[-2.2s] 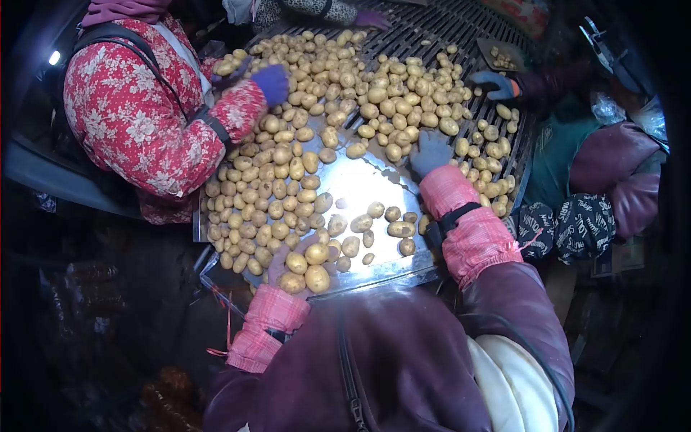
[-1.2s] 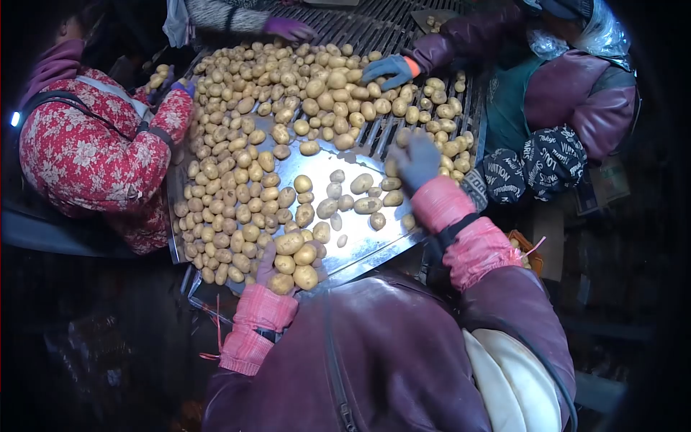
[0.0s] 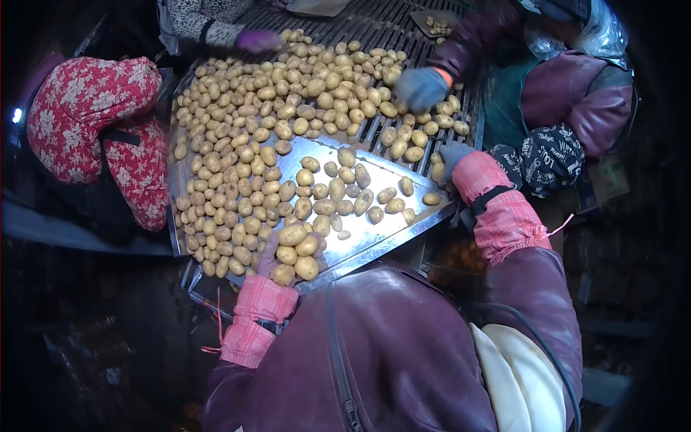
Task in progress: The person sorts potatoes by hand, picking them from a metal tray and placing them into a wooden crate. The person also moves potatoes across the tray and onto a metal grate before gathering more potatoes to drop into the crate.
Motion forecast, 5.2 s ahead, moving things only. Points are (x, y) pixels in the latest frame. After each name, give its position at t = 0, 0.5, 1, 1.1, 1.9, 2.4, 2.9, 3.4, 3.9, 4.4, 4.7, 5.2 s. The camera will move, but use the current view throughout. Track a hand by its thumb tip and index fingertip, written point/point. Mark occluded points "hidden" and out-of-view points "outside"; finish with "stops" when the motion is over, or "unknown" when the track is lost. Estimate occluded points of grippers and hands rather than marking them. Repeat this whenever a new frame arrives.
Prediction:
handful of yellow potatoes: (296, 254) (298, 254) (296, 253) (296, 253) (288, 249) (272, 268) (271, 414) outside hidden hidden hidden hidden
large yellow potato: hidden hidden hidden hidden (351, 146) (342, 157) (255, 362) (263, 414) outside hidden hidden hidden
left hand: (270, 232)/(302, 226) (271, 232)/(305, 227) (272, 231)/(303, 225) (272, 231)/(304, 226) (265, 229)/(294, 221) (245, 258)/(270, 239) (249, 418)/(253, 399) outside outside (242, 389)/(236, 384) (275, 307)/(257, 289) (293, 259)/(288, 235)
right hand: (444, 187)/(443, 155) (415, 183)/(411, 155) (382, 190)/(370, 170) (374, 193)/(365, 176) (354, 159)/(353, 135) (341, 175)/(336, 148) (269, 373)/(247, 359) (270, 418)/(261, 413) outside (269, 363)/(262, 355) (317, 299)/(309, 287) (399, 184)/(396, 164)

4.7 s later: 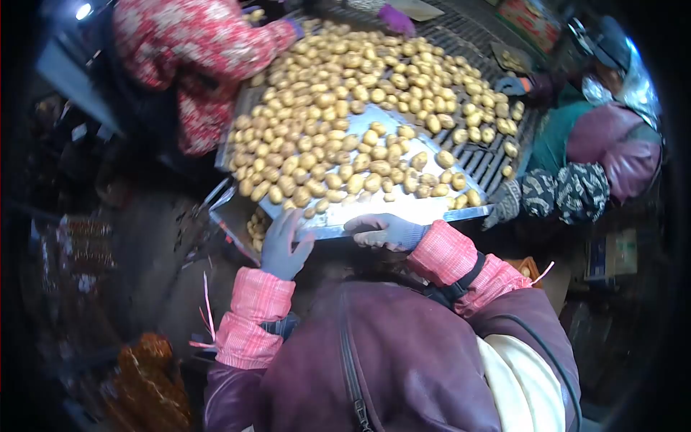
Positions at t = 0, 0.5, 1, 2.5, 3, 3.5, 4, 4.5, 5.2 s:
left hand: (308, 237)/(297, 213) (337, 201)/(340, 179) (319, 185)/(318, 171) (332, 174)/(349, 175) (339, 179)/(354, 176) (312, 168)/(351, 174) (312, 166)/(346, 170) (307, 167)/(338, 164) (293, 174)/(327, 169)
right hand: (355, 236)/(346, 228) (448, 169)/(450, 152) (421, 167)/(412, 153) (461, 191)/(460, 172) (413, 162)/(411, 137) (368, 185)/(355, 161) (396, 182)/(386, 157) (386, 174)/(380, 162) (434, 126)/(437, 117)

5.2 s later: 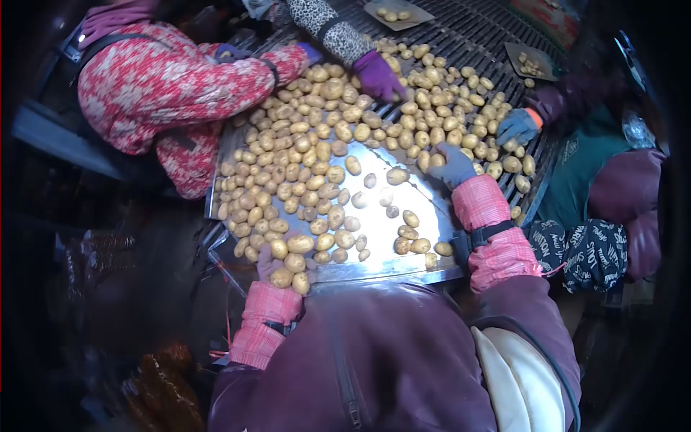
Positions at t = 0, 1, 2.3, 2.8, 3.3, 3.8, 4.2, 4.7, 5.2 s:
handful of yellow potatoes: (292, 262) (242, 366) hidden hidden hidden hidden hidden hidden hidden
small handful of yellow potatoes: (437, 161) (251, 350) hidden hidden hidden hidden hidden hidden hidden
pile of loose potatoes: (281, 181) (281, 181) (281, 181) (281, 181) (296, 188) (292, 190) (289, 188) (286, 186) (275, 190)
left hand: (260, 244)/(296, 234) (220, 362)/(230, 349) (221, 349)/(219, 342) (307, 292)/(300, 276) (267, 218)/(246, 197) (270, 256)/(259, 239) (266, 211)/(251, 188) (289, 212)/(279, 179) (284, 259)/(275, 232)
right hand: (428, 169)/(434, 154) (238, 352)/(238, 342) (259, 319)/(251, 307) (410, 242)/(408, 208) (363, 236)/(362, 203) (349, 250)/(349, 207) (325, 248)/(323, 213) (296, 190)/(296, 162) (291, 212)/(287, 193)

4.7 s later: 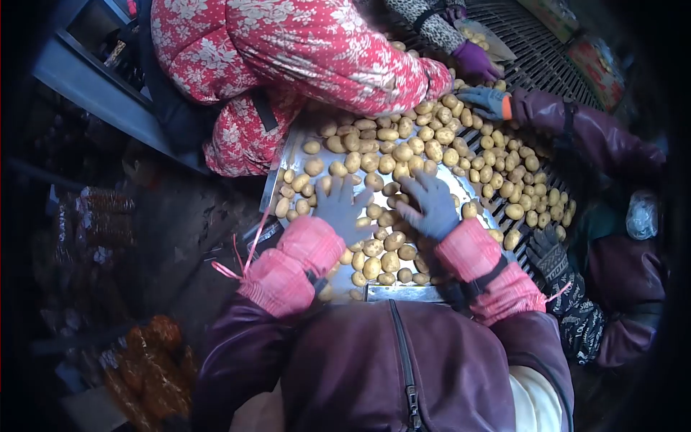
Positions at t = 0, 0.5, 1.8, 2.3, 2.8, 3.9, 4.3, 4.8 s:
pile of loose potatoes: (369, 194) (355, 196) (347, 215) (358, 223) (376, 220) (366, 214) stops
left hand: (373, 225)/(368, 187) (360, 275)/(353, 244) (361, 279)/(349, 255) (361, 282)/(348, 258) (375, 281)/(372, 263) (363, 259)/(367, 250) (365, 262)/(377, 254) (359, 257)/(376, 250)
right hand: (399, 207)/(404, 178) (377, 226)/(373, 204) (330, 196)/(323, 167) (395, 273)/(385, 249) (417, 269)/(412, 238) (403, 219)/(404, 194) (393, 165)/(390, 147) (388, 238)/(383, 217)

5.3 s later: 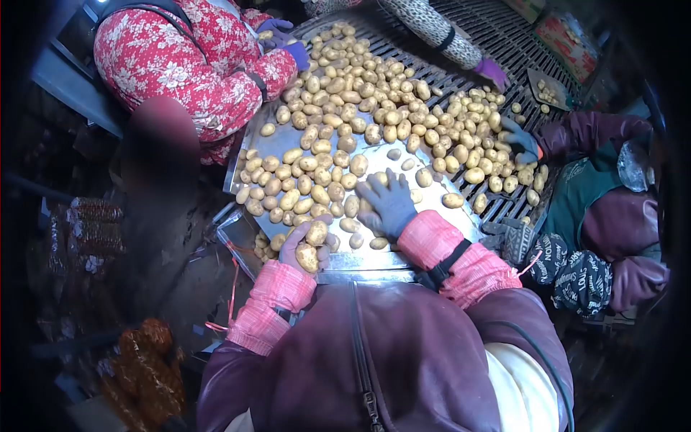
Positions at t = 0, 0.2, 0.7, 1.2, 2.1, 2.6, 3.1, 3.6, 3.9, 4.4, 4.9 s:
handful of yellow potatoes: (311, 246) (309, 244) (295, 241) (303, 246) (319, 257) (323, 262) (322, 274) (334, 273) (333, 275) stops
left hand: (303, 223)/(328, 220) (298, 220)/(325, 220) (277, 216)/(310, 215) (284, 214)/(315, 220) (299, 223)/(332, 223) (307, 230)/(338, 232) (312, 235)/(344, 231) (318, 244)/(353, 246) (318, 247)/(353, 251) (318, 251)/(353, 255) (315, 249)/(349, 247)
right hand: (365, 210)/(363, 181) (365, 203)/(361, 186) (338, 210)/(328, 184) (350, 162)/(348, 149) (428, 172)/(427, 159) (410, 196)/(413, 183) (338, 267)/(327, 247) (444, 216)/(445, 205) (474, 213)/(472, 201) (435, 245)/(440, 235) (479, 190)/(484, 177)

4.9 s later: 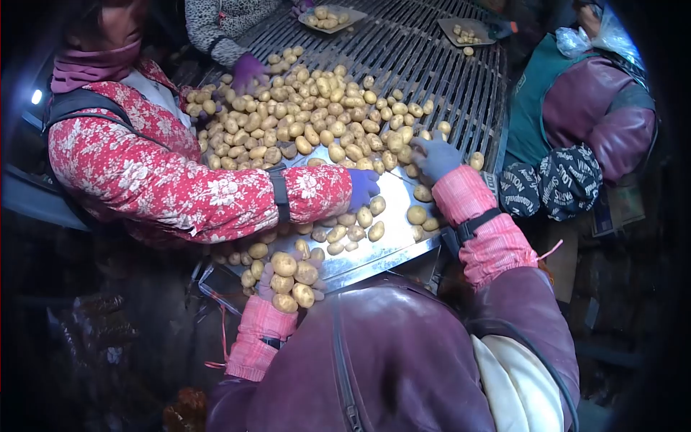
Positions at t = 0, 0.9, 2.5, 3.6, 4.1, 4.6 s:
handful of yellow potatoes: (293, 282) (306, 303) hidden hidden hidden hidden
pile of loose potatoes: (324, 227) (324, 227) (324, 227) (267, 200) (257, 206) (241, 229)
left hand: (269, 257)/(305, 251) (293, 284)/(316, 276) (253, 421)/(254, 418) (276, 258)/(256, 238) (292, 284)/(284, 271) (284, 290)/(277, 277)
right hand: (414, 158)/(415, 145) (356, 224)/(333, 215) (248, 370)/(242, 364) (338, 243)/(332, 240) (310, 256)/(306, 251) (296, 228)/(285, 217)

